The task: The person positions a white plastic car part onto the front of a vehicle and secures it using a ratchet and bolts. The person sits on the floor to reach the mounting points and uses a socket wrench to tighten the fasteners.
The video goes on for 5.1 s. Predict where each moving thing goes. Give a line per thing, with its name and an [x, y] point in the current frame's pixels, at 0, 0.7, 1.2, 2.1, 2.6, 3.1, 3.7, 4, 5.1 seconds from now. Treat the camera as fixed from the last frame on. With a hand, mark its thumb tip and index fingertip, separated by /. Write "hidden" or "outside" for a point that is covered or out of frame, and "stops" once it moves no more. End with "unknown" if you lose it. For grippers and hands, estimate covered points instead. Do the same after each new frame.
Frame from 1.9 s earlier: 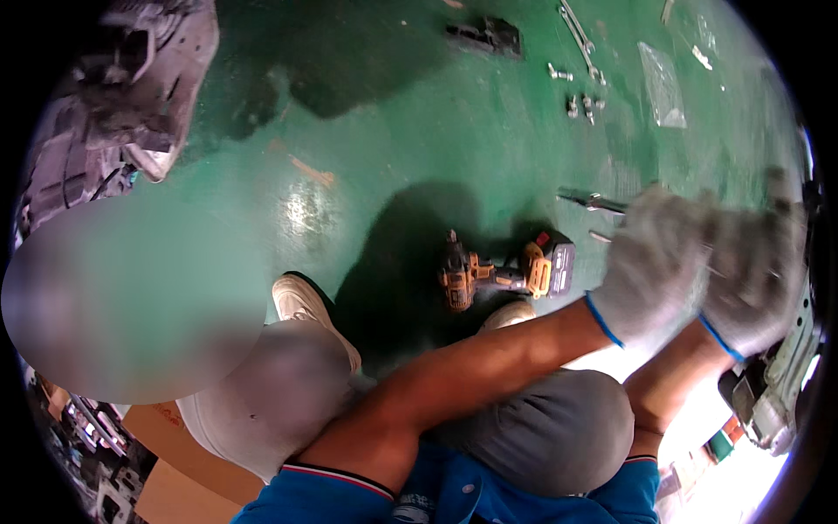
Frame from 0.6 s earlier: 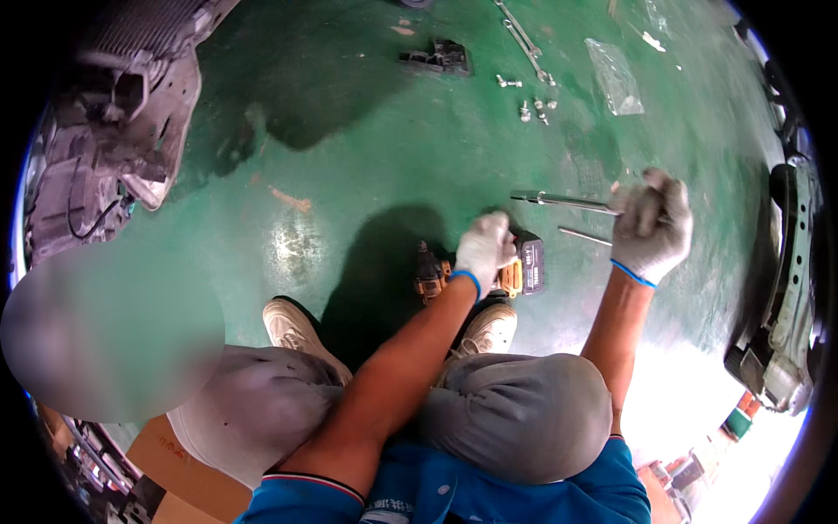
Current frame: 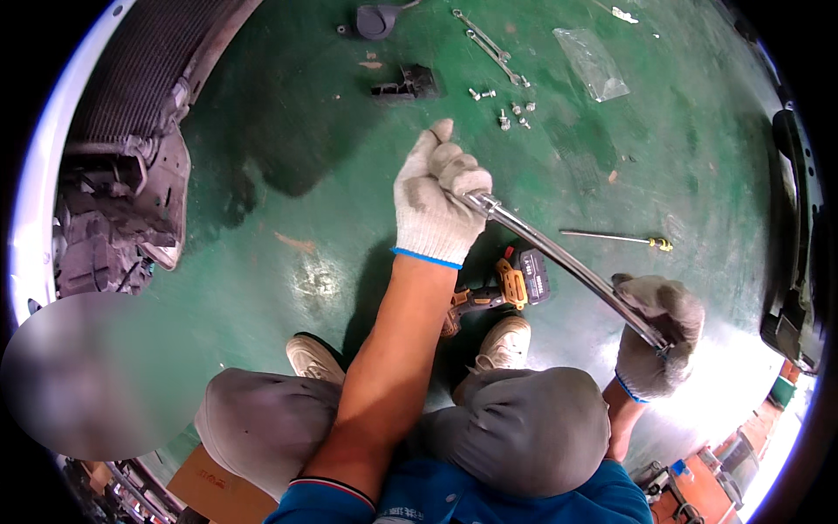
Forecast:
chrome socket extension bar: [566, 259] [457, 266] [559, 246] [555, 228] [518, 198] [519, 170] [135, 335] [110, 364] hidden
white bumper reinforcement beam: [37, 183] [37, 183] [37, 183] [37, 183] [37, 183] [37, 183] [37, 183] [37, 183] [56, 208]
silver bolt: [501, 115] [501, 115] [501, 115] [494, 125] [475, 113] [431, 50] hidden hidden hidden
left hand: [430, 130]/[440, 129] [392, 135]/[422, 142] [449, 169]/[442, 155] [492, 115]/[491, 105] [462, 106]/[474, 83] [439, 32]/[451, 6] [53, 384]/[43, 312] [47, 411]/[42, 359] [53, 344]/[52, 304]
right hand: [685, 356]/[668, 281] [492, 317]/[486, 315] [558, 307]/[551, 309] [564, 301]/[558, 300] [546, 291]/[540, 282] [554, 279]/[543, 258] [384, 413]/[259, 331] [297, 430]/[186, 401] [54, 352]/[23, 286]

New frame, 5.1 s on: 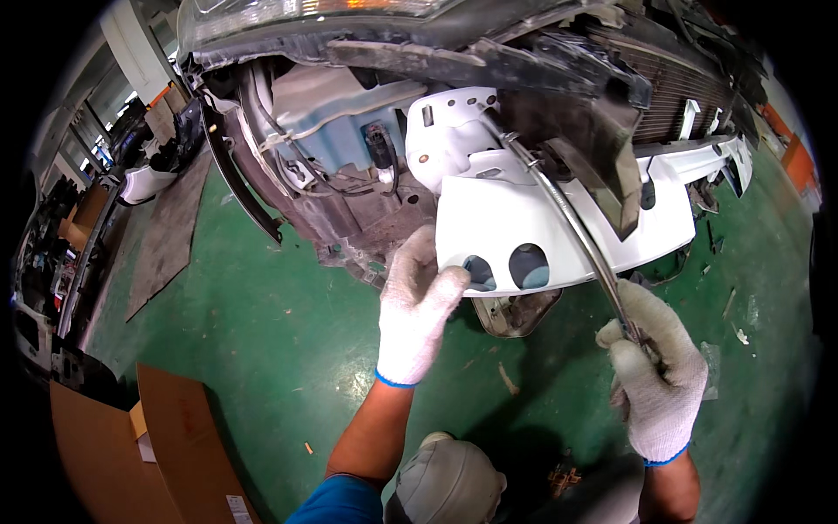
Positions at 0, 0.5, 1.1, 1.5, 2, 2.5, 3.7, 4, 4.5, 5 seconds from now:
chrome socket extension bar: [566, 212] [566, 182] [569, 180] [543, 169] [567, 186] [578, 199] [594, 211] [598, 215] [567, 183] [566, 197]
white bumper reinforcement beam: [537, 216] [538, 219] [533, 224] [520, 225] [486, 202] [486, 202] [486, 202] [486, 202] [535, 217] [523, 220]
left hand: [466, 272]/[436, 228] [499, 273]/[475, 235] [498, 278]/[478, 241] [494, 276]/[472, 242] [563, 260]/[546, 195] [590, 217]/[560, 176] [582, 170]/[584, 210] [581, 182]/[586, 197] [573, 289]/[590, 300] [567, 244]/[572, 230]
right hand: [627, 353]/[625, 290] [627, 318]/[629, 261] [636, 314]/[636, 259] [618, 311]/[599, 247] [626, 291]/[621, 243] [617, 291]/[621, 246] [639, 295]/[650, 238] [629, 309]/[650, 238] [615, 318]/[608, 257] [602, 294]/[596, 241]

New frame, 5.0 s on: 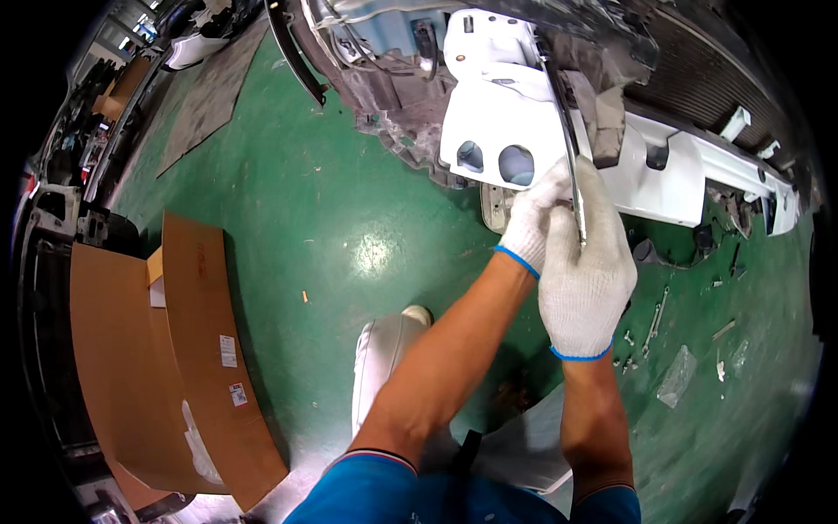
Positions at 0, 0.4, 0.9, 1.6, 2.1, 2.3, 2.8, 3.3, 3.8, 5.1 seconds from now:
chrome socket extension bar: [564, 121] [570, 131] [577, 122] [575, 115] [581, 113] [582, 109] [567, 103] [577, 108] [582, 115] [574, 124]
white bumper reinforcement beam: [530, 131] [543, 140] [541, 135] [544, 141] [556, 145] [560, 146] [562, 149] [566, 151] [568, 152] [557, 151]
left hand: [567, 167]/[578, 159] [586, 191]/[593, 179] [592, 187]/[599, 182] [598, 183]/[607, 179] [604, 182]/[611, 182] [607, 181]/[610, 180] [604, 179]/[607, 178] [606, 183]/[610, 180] [604, 182]/[607, 178] [594, 193]/[606, 183]
right hand: [573, 212]/[583, 168] [585, 229]/[595, 191] [594, 227]/[614, 195] [597, 218]/[611, 190] [606, 218]/[620, 184] [606, 201]/[625, 185] [598, 185]/[603, 166] [607, 216]/[617, 183] [604, 225]/[619, 195] [584, 236]/[607, 202]

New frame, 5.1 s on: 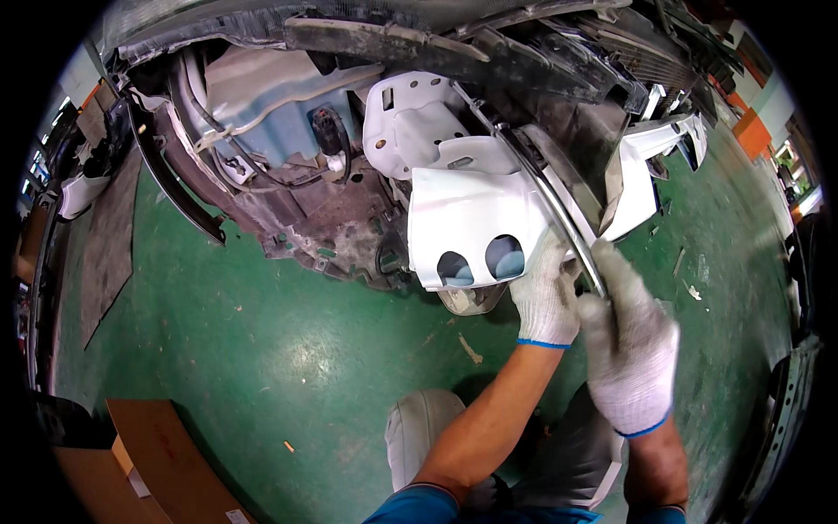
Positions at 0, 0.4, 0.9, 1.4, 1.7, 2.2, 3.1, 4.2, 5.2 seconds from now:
chrome socket extension bar: [542, 186] [543, 274] [658, 305] [659, 398] [633, 413] [606, 392] [597, 382] [570, 264] [524, 179]
white bumper reinforcement beam: [498, 207] [519, 203] [582, 143] [582, 143] [582, 143] [582, 143] [582, 143] [582, 143] [508, 191]
silver bolt: hidden hidden hidden [607, 352] [610, 348] [617, 340] [574, 332] [478, 159] [413, 92]
left hand: [563, 240]/[564, 221] [560, 230]/[544, 216] [574, 330]/[560, 313] [590, 360]/[596, 346] [593, 358]/[592, 350] [612, 329]/[612, 329] [582, 334]/[586, 324] [420, 280]/[375, 233] [456, 241]/[462, 219]
right hand: [597, 302]/[602, 256] [631, 398]/[636, 361] [663, 404]/[664, 383] [650, 451]/[642, 440] [634, 459]/[626, 453] [619, 445]/[611, 434] [609, 439]/[598, 427] [638, 391]/[640, 336] [595, 284]/[597, 235]

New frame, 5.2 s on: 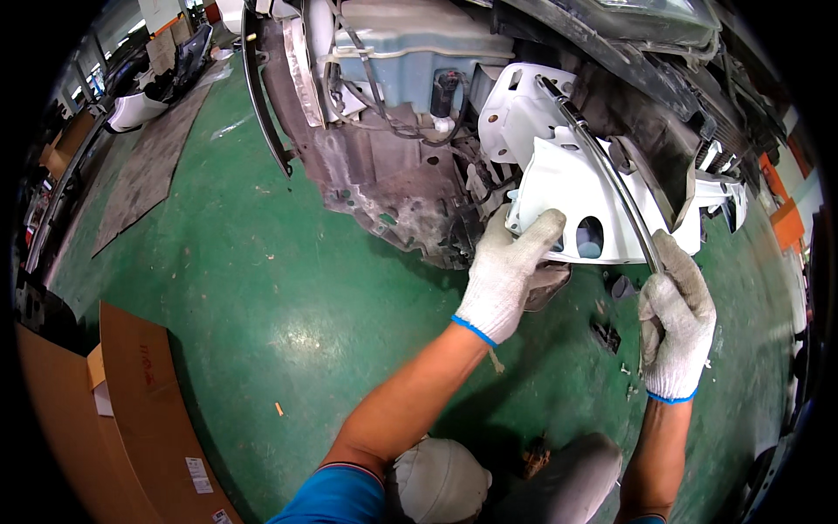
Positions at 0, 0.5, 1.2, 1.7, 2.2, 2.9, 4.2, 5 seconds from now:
chrome socket extension bar: [611, 177] [606, 177] [607, 172] [622, 186] [624, 182] [607, 159] [719, 273] [745, 393]
left hand: [553, 209]/[546, 204] [554, 215]/[557, 204] [636, 217]/[654, 219] [641, 209]/[665, 225] [650, 201]/[671, 222] [647, 203]/[667, 227] [580, 250]/[561, 251] [565, 362]/[562, 349]
right hand: [657, 277]/[660, 240] [643, 285]/[653, 242] [660, 298]/[669, 249] [687, 298]/[681, 265] [702, 294]/[653, 274] [656, 287]/[678, 248] [663, 413]/[657, 397] [683, 453]/[681, 446]

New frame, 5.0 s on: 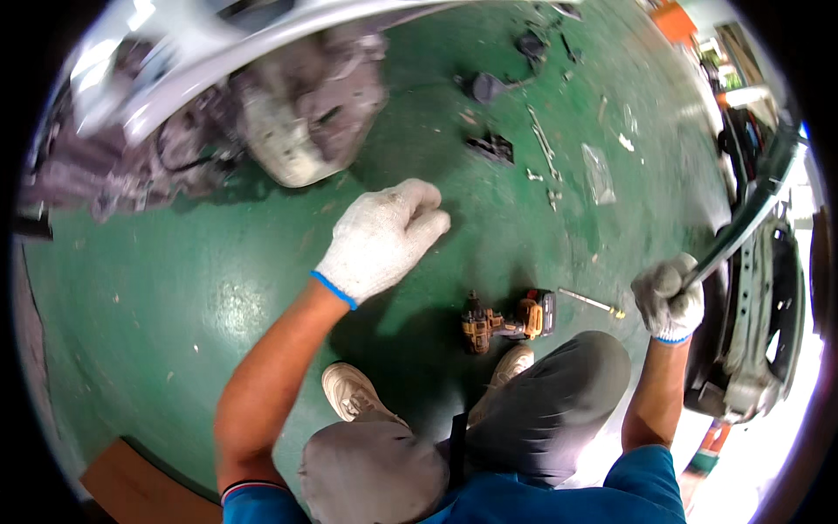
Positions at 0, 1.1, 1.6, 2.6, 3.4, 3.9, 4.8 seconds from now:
chrome socket extension bar: [749, 216] [549, 296] [525, 279] [403, 258] [430, 190] [468, 147] [488, 150]
white bumper reinforcement beam: [209, 46] [209, 46] [209, 46] [209, 46] [209, 46] [209, 46] outside
silver bolt: [530, 174] [536, 199] [571, 219] hidden [269, 32] [303, 7] hidden
left hand: [441, 221]/[428, 201] [516, 202]/[511, 195] [527, 218]/[521, 209] [129, 167]/[141, 135] [213, 169]/[135, 82] [150, 203]/[89, 153] [146, 23]/outside
right hand: [680, 308]/[671, 294] [566, 352]/[560, 349] [561, 339]/[559, 332] [531, 336]/[488, 270] [587, 410]/[554, 335] [584, 430]/[542, 343] [596, 466]/[573, 328]

